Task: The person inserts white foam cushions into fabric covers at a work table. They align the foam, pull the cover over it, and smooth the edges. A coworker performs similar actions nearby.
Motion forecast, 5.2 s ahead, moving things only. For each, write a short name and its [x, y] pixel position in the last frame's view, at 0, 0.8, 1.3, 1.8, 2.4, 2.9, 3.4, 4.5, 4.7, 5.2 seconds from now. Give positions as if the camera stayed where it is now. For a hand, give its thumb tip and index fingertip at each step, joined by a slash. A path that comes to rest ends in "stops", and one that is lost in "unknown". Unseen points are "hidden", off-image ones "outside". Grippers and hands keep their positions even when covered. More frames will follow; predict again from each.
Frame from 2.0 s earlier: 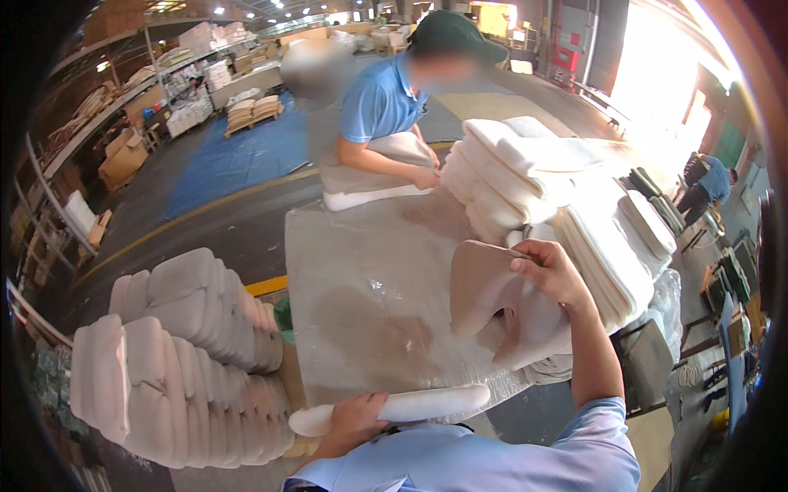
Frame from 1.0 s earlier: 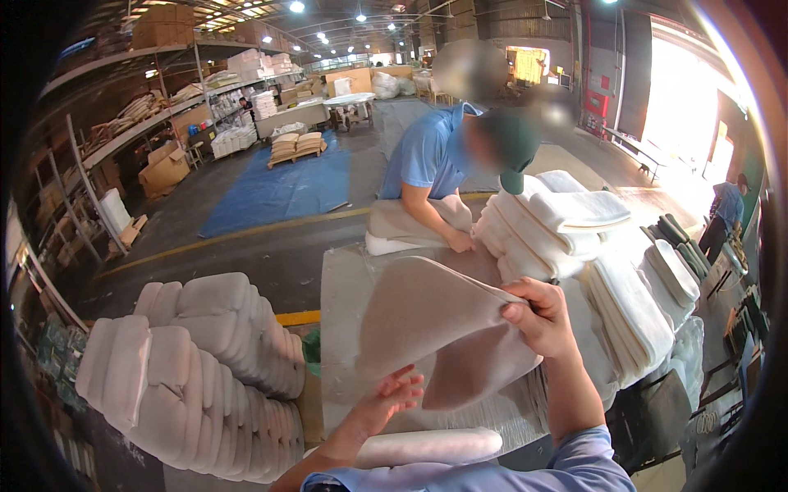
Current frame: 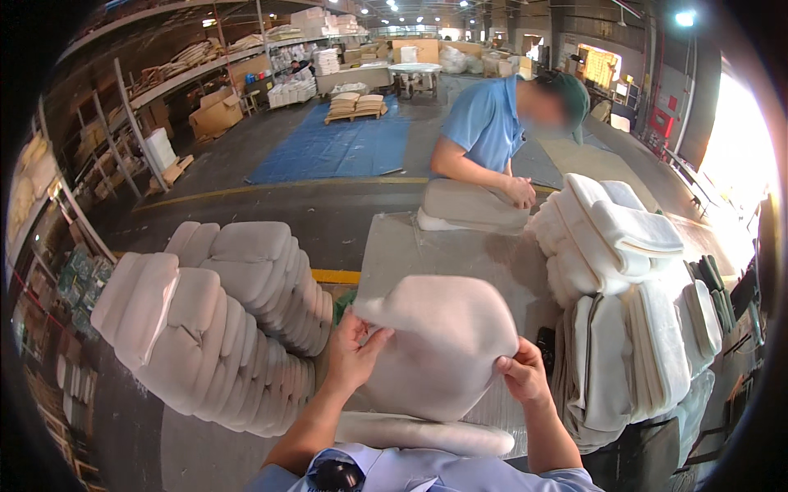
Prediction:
beige fabric cushion cover: [440, 343] [450, 374] [465, 392] [468, 384] [480, 388] [459, 431] [439, 407] [434, 410] [409, 413] [390, 411]
left hand: [387, 330]/[378, 316] [391, 399]/[413, 385] [415, 376]/[448, 372] [428, 367]/[447, 358] [422, 387]/[460, 372] [394, 406]/[422, 401] [372, 403]/[391, 404] [365, 419]/[381, 420] [338, 417]/[354, 418] [325, 421]/[339, 424]
right hand: [500, 361]/[498, 350] [498, 366]/[502, 362] [515, 370]/[518, 361] [527, 366]/[520, 369] [553, 358]/[548, 361] [538, 410]/[555, 392] [371, 380]/[379, 391] [365, 401]/[374, 402] [346, 405]/[352, 403] [334, 397]/[331, 399]

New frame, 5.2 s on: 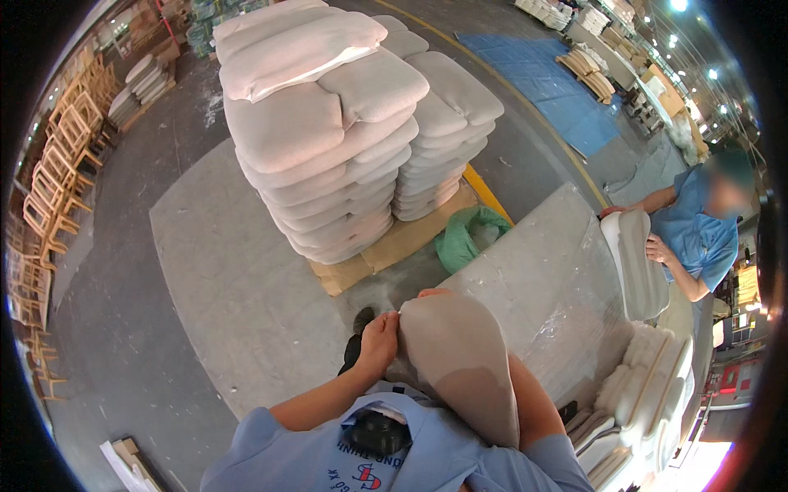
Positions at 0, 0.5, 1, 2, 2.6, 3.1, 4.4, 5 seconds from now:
beige fabric cushion cover: [462, 360] [445, 364] [415, 387] [452, 392] [436, 395] [458, 431] stops
left hand: [396, 311]/[400, 323] [397, 329]/[410, 302] [384, 331]/[402, 307] [398, 322]/[408, 317] [402, 297]/[407, 296] [460, 268]/[464, 269] [470, 448]/[477, 448] [493, 439]/[501, 426]
right hand: [431, 303]/[423, 298] [427, 313]/[427, 298] outside/[495, 471] [491, 485]/[507, 470] [471, 482]/[486, 477] [450, 483]/[467, 481] [467, 457]/[485, 443] [451, 449]/[460, 451]

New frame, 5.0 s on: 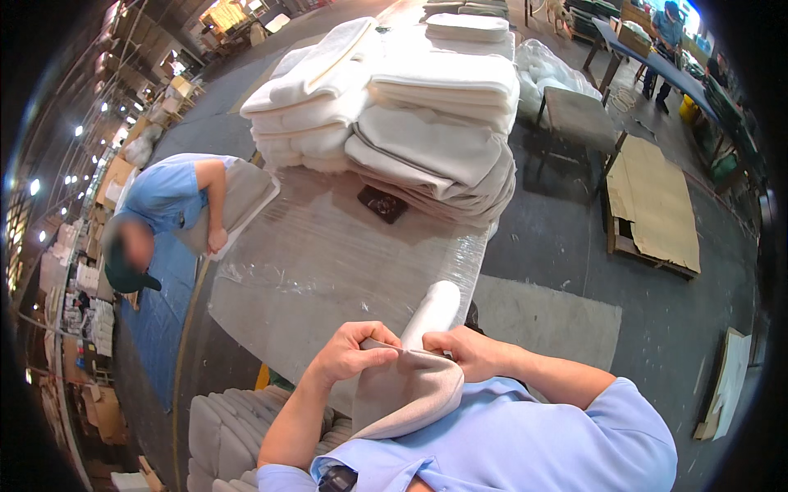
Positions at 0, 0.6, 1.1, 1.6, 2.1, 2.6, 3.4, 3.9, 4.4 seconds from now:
beige fabric cushion cover: [408, 392] [402, 401] [408, 401] [407, 401] [406, 401] [397, 394] [387, 389] [385, 370] [387, 346]
white foam cushion: [430, 317] [430, 317] [430, 317] [430, 317] [430, 317] [430, 317] [430, 317] [430, 317] [436, 287]
left hand: [394, 356]/[378, 356] [428, 350]/[420, 360] [428, 361]/[428, 358] [431, 358]/[423, 357] [431, 357]/[428, 354] [424, 357]/[424, 352] [441, 349]/[422, 346] [436, 329]/[426, 315] [442, 297]/[429, 296]
right hand: [431, 378]/[433, 360] [418, 378]/[423, 341] [444, 373]/[426, 373] [439, 374]/[453, 360] [446, 376]/[445, 370] [452, 345]/[450, 349] [443, 345]/[436, 353] [439, 324]/[440, 324] [444, 293]/[438, 297]

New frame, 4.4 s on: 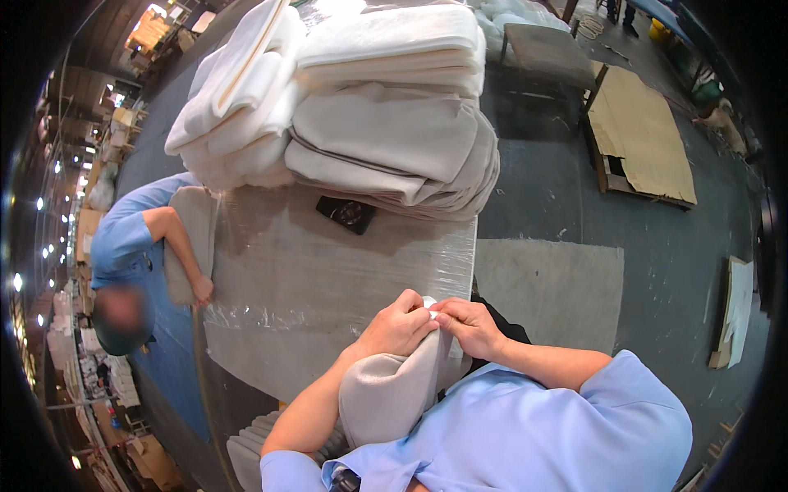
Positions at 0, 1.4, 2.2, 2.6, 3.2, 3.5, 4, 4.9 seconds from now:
beige fabric cushion cover: [389, 391] [456, 373] [447, 378] [435, 382] [403, 407] [388, 431] [307, 394] [416, 420]
white foam cushion: [428, 306] hidden hidden hidden hidden hidden [256, 395] [382, 352]
left hand: [437, 327]/[423, 326] [478, 302]/[466, 313] [413, 337]/[410, 343] [386, 384]/[384, 392] [360, 399]/[364, 402] [361, 437]/[365, 434] [315, 413]/[307, 400] [405, 412]/[416, 408]
right hand: [438, 318]/[432, 320] [475, 315]/[467, 316] [484, 307]/[473, 309] [493, 301]/[480, 303] [421, 421]/[385, 410] [406, 419]/[371, 413] [320, 405]/[299, 374] [433, 384]/[432, 353]

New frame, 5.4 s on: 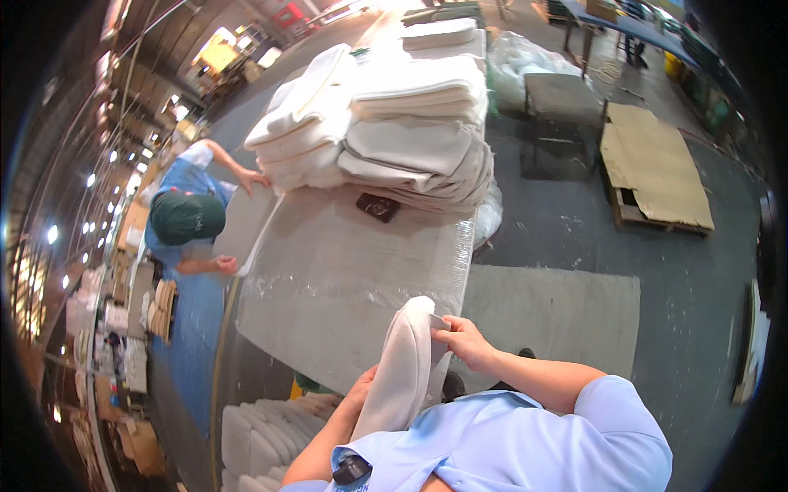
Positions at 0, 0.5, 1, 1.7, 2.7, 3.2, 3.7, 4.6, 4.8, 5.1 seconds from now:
beige fabric cushion cover: [399, 373] [391, 392] [398, 391] [405, 399] [404, 408] [406, 409] [407, 408] [410, 406] [409, 406] [405, 402]
white foam cushion: [417, 306] [441, 344] [449, 345] [437, 351] [399, 373] [387, 373] [382, 376] [377, 377] [373, 377] [447, 354]
left hand: [386, 366]/[396, 369] [389, 367]/[388, 375] [407, 359]/[405, 363] [421, 359]/[415, 359] [429, 379]/[421, 375] [426, 388]/[418, 386] [421, 386]/[417, 385] [426, 377]/[419, 374] [431, 372]/[425, 367] [420, 368]/[417, 371]
right hand: [427, 330]/[427, 332] [435, 376]/[430, 368] [460, 368]/[459, 367] [440, 364]/[445, 369] [445, 382]/[441, 381] [444, 373]/[435, 373] [441, 375]/[439, 377] [437, 371]/[440, 367] [435, 365]/[440, 360] [452, 340]/[457, 335]

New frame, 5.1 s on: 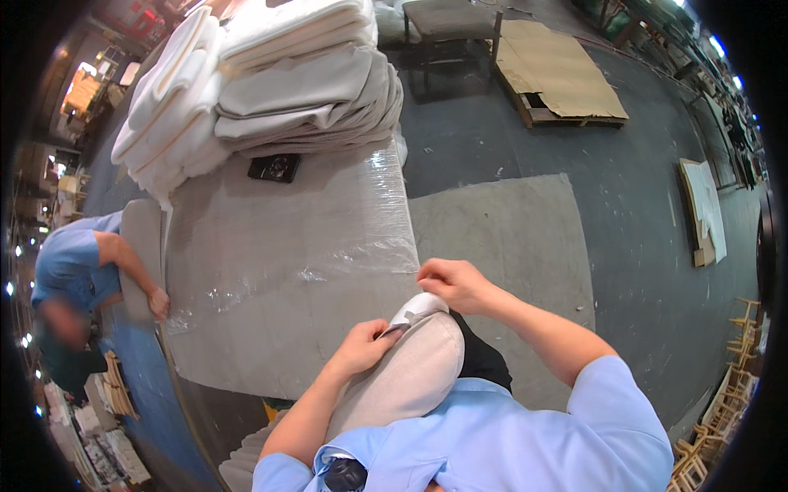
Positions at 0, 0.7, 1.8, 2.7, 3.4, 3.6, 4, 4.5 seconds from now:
beige fabric cushion cover: [400, 380] [413, 356] [406, 365] [408, 359] [409, 357] [421, 355] [423, 362] [433, 363]
white foam cushion: [421, 306] [436, 282] [432, 296] [436, 293] [441, 290] [441, 288] [437, 294] [453, 295]
left hand: [399, 335]/[395, 339] [405, 316]/[402, 317] [408, 299]/[403, 300] [410, 294]/[407, 295] [406, 300]/[404, 297] [409, 304]/[412, 300] [418, 309]/[425, 302] [444, 306]/[441, 303]
right hand: [424, 288]/[425, 281] [453, 297]/[443, 291] [425, 313]/[412, 320] [441, 301]/[435, 301] [469, 284]/[463, 284] [459, 278]/[454, 278] [451, 294]/[447, 294] [464, 294]/[468, 302]

